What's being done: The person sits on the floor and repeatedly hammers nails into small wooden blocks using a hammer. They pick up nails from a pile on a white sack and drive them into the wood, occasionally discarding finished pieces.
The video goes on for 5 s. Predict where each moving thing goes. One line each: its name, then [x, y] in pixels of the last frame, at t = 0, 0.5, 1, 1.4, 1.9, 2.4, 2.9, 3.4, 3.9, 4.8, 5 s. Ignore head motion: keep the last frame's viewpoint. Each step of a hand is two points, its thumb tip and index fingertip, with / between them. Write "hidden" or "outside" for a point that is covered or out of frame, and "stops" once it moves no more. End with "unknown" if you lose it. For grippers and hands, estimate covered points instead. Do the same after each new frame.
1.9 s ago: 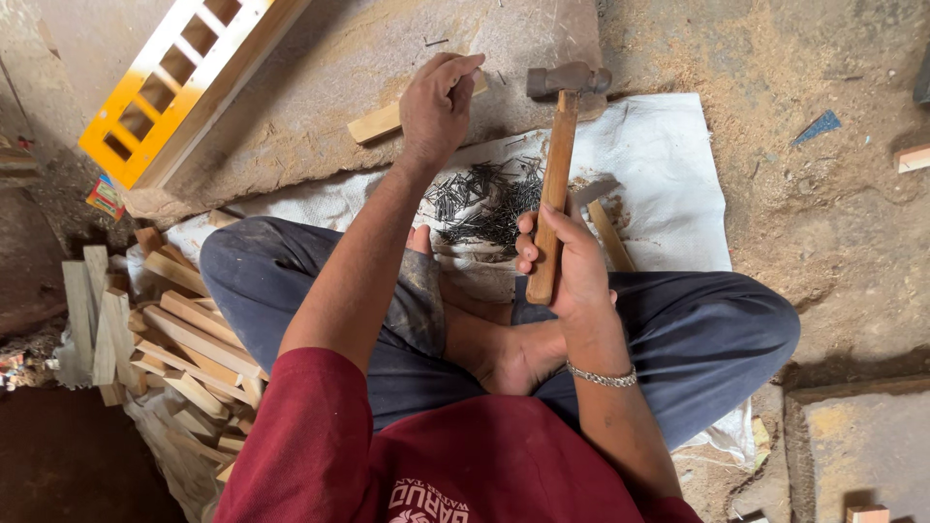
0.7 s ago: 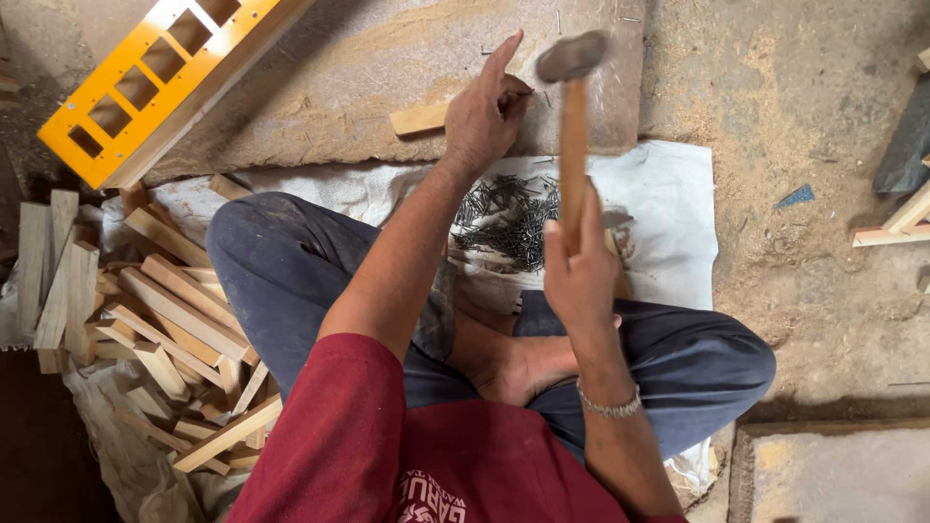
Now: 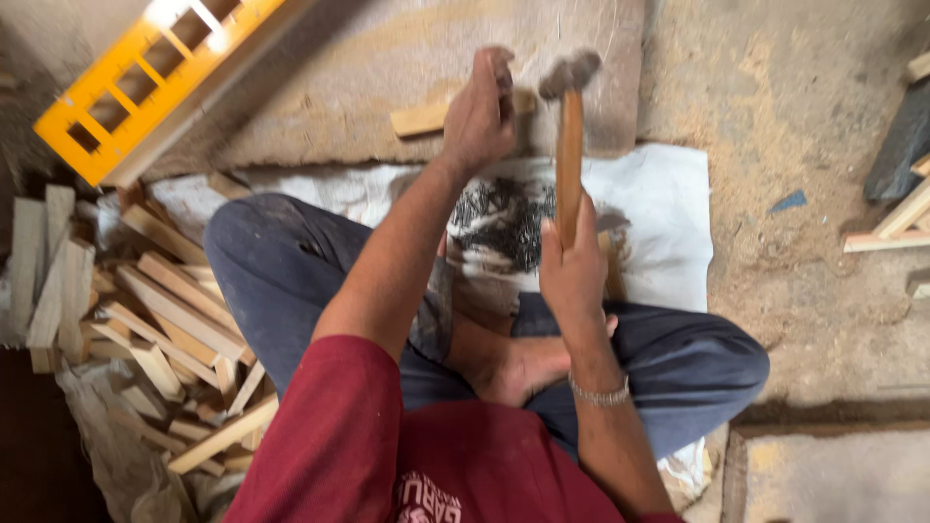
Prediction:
ball-peen hammer with wooden handle: [570, 151] [598, 189] [598, 197] [600, 192] [600, 186] [572, 178] [585, 188] [588, 181] [585, 175] [602, 149] [604, 160]
pale wooden block: [452, 115] [468, 126] [448, 149] [483, 134] [473, 136] [473, 136] [473, 136] [473, 136] [473, 136] [460, 123] [461, 121]
left hand: [507, 96]/[509, 56] [529, 106]/[525, 78] [413, 128]/[381, 114] [484, 135]/[479, 118] [503, 257]/[507, 246] [521, 244]/[506, 237] [507, 223]/[502, 211] [524, 116]/[534, 107] [522, 105]/[528, 100] [535, 114]/[527, 50] [515, 110]/[517, 46]
right hand: [545, 226]/[585, 195] [562, 239]/[583, 215] [561, 242]/[577, 225] [563, 241]/[582, 219] [559, 240]/[582, 216] [546, 235]/[581, 200] [553, 245]/[579, 211] [554, 240]/[579, 208] [552, 235]/[578, 204] [570, 241]/[617, 202] [562, 235]/[608, 197]

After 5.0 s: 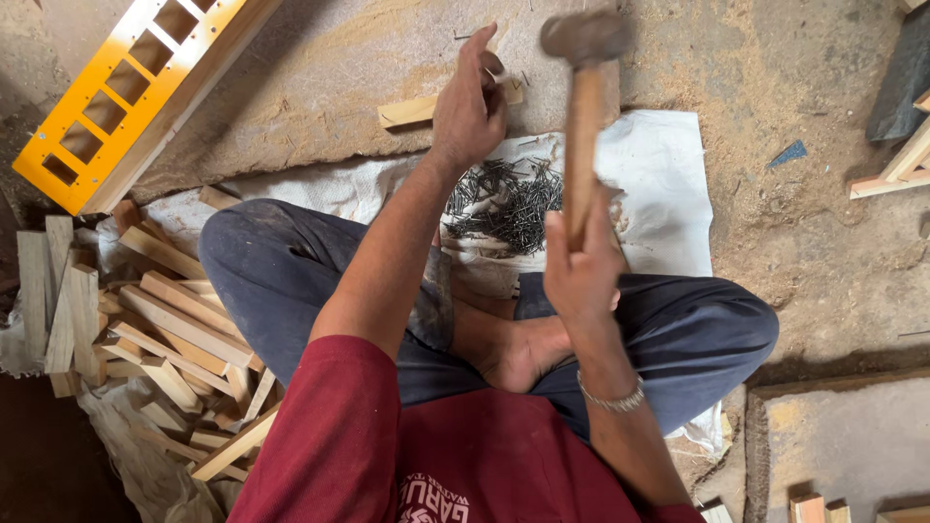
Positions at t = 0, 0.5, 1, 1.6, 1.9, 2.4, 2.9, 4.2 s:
ball-peen hammer with wooden handle: [583, 131] [549, 147] [577, 185] [582, 194] [581, 197] [593, 163] [602, 150] [598, 173]
pale wooden block: [439, 108] [441, 106] [467, 111] hidden hidden hidden hidden hidden
reddish-brown wooden block: hidden hidden hidden hidden hidden hidden [158, 242] [450, 86]
left hand: [494, 93]/[489, 27] [492, 82]/[491, 41] [435, 120]/[451, 71] outside [738, 143]/[750, 112] [136, 269]/[135, 263] [193, 257]/[135, 267] [407, 106]/[377, 83]
right hand: [548, 210]/[591, 167] [540, 211]/[577, 172] [555, 218]/[554, 207] [565, 211]/[558, 194] [567, 210]/[563, 192] [593, 199]/[577, 223] [593, 181]/[591, 169] [581, 202]/[581, 203]

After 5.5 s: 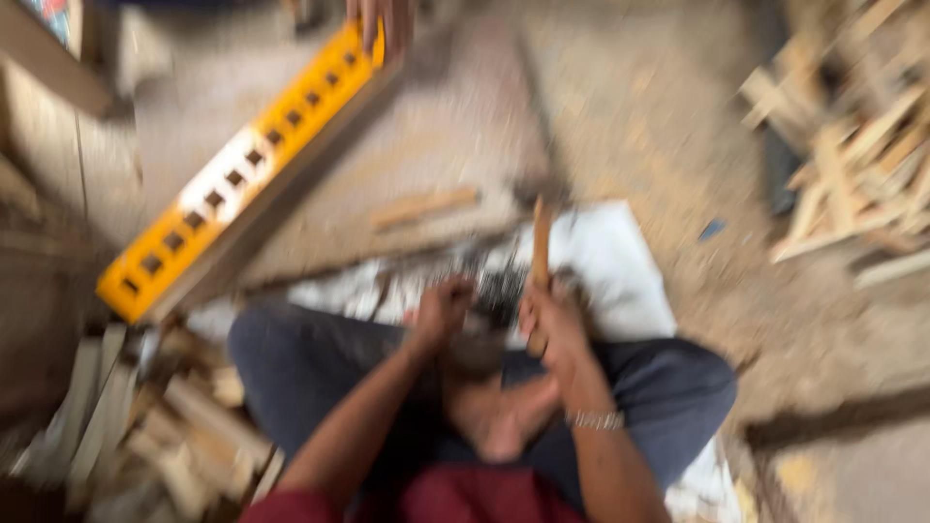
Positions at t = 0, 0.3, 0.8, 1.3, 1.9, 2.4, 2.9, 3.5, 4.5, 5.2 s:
ball-peen hammer with wooden handle: [541, 254] [546, 252] [546, 245] [544, 242] [505, 216] [504, 214] [501, 212] [539, 240] stops
left hand: [476, 294]/[475, 283] [461, 238]/[461, 237] [467, 185]/[474, 181] [473, 188]/[477, 184] [475, 192]/[459, 153] [476, 193]/[458, 150] [458, 190]/[446, 146] [463, 197]/[472, 172] [439, 209]/[438, 191] [483, 312]/[480, 306]
right hand: [528, 278]/[531, 286] [533, 278]/[536, 283] [533, 275]/[533, 277] [529, 274]/[531, 276] [506, 273]/[530, 238] [503, 272]/[530, 240] [498, 265]/[520, 228] [523, 284]/[538, 261] [525, 280]/[539, 256] [522, 288]/[544, 261]

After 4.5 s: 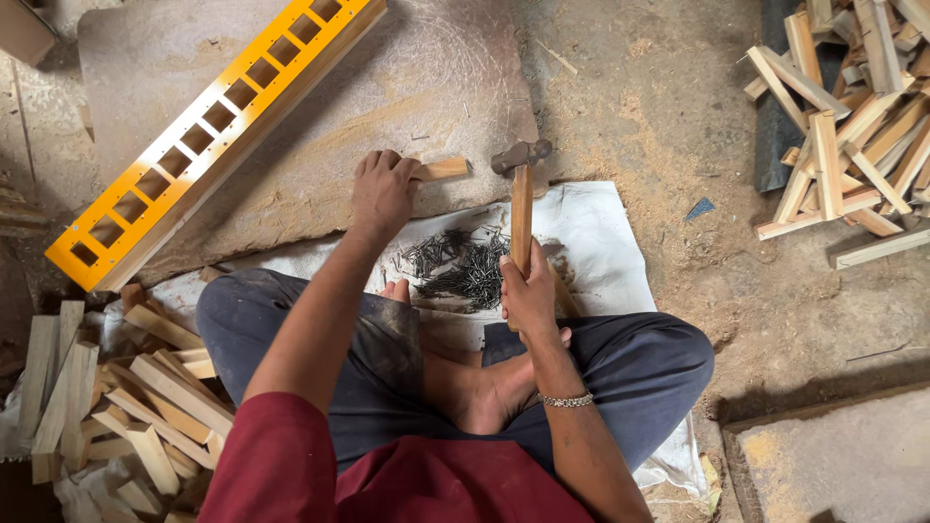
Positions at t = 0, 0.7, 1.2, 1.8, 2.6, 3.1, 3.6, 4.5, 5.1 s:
ball-peen hammer with wooden handle: [520, 221] [515, 219] [493, 215] [515, 213] [515, 209] [505, 201] [495, 183] [483, 199] [518, 233]
reddish-brown wooden block: [416, 173] [401, 176] [401, 176] [401, 176] [401, 176] [401, 176] [393, 173] [393, 173] [409, 175]
left hand: [416, 181]/[414, 161] [459, 289]/[457, 282] [454, 287]/[454, 280] [445, 234]/[447, 224] [448, 161]/[451, 160] [457, 168]/[458, 151] [455, 170]/[439, 128] [437, 164]/[429, 129] [385, 193]/[400, 154]
right hand: [501, 259]/[518, 234] [499, 266]/[522, 239] [486, 266]/[513, 234] [497, 263]/[521, 234] [498, 258]/[521, 231] [493, 263]/[521, 233] [486, 251]/[517, 218] [480, 255]/[505, 220] [504, 259]/[505, 257]

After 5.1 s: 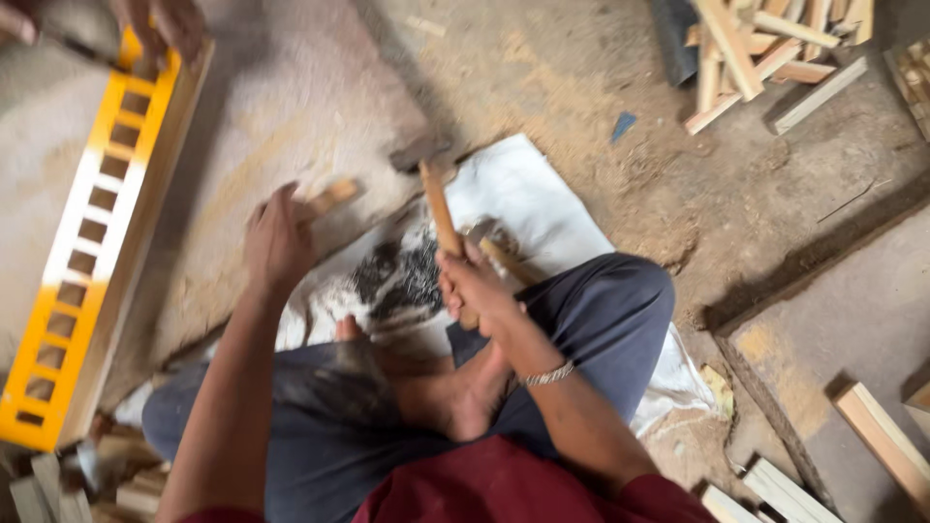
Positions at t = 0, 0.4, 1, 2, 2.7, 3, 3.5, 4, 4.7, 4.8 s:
ball-peen hammer with wooden handle: [442, 221] [442, 212] [440, 211] [451, 198] [447, 211] stops
golden-brown wooden block: hidden hidden hidden outside [307, 206] stops
left hand: [301, 230]/[295, 187] [427, 87]/[420, 88] [327, 236]/[317, 209] outside [278, 213]/[265, 228] [293, 228]/[266, 238] [441, 279]/[429, 270] [430, 270]/[426, 268] [355, 176]/[355, 167] [353, 173]/[355, 166]
right hand: [436, 253]/[440, 248] [436, 247]/[434, 243] [443, 256]/[442, 261] [460, 227]/[459, 221] [449, 246]/[455, 247] [446, 243]/[451, 242] [449, 241]/[452, 240] [450, 238]/[456, 235] [447, 250]/[444, 235] [446, 248]/[445, 243]

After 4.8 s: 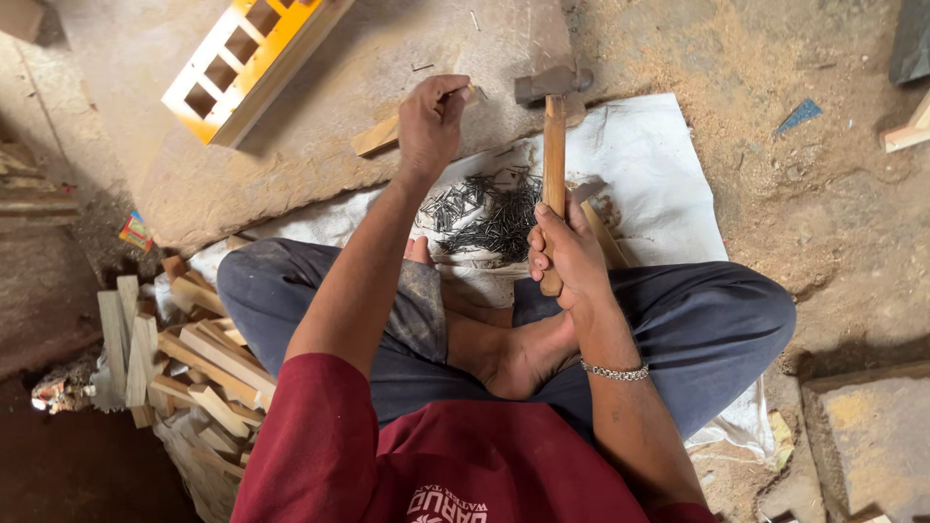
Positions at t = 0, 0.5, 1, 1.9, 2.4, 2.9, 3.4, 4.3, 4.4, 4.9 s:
ball-peen hammer with wooden handle: [554, 169] [554, 162] [536, 151] [521, 128] [553, 163] [565, 173] stops
golden-brown wooden block: [404, 123] [404, 123] [404, 123] [396, 113] [399, 118] [404, 101] [401, 130] [413, 117] stops
left hand: [461, 91]/[465, 82] [465, 88]/[466, 82] [474, 91]/[469, 68] [455, 87]/[436, 49] [472, 102]/[466, 74] [357, 66]/[338, 59] [428, 132]/[419, 108] [513, 238]/[508, 236] [515, 240]/[509, 239] [494, 209]/[493, 203]
right hand: [539, 206]/[539, 199] [541, 205]/[542, 199] [523, 219]/[552, 181] [507, 194]/[538, 151] [536, 216]/[542, 200] [545, 216]/[549, 211] [547, 212]/[551, 210] [546, 212]/[550, 197] [543, 211]/[548, 199] [548, 211]/[553, 205]

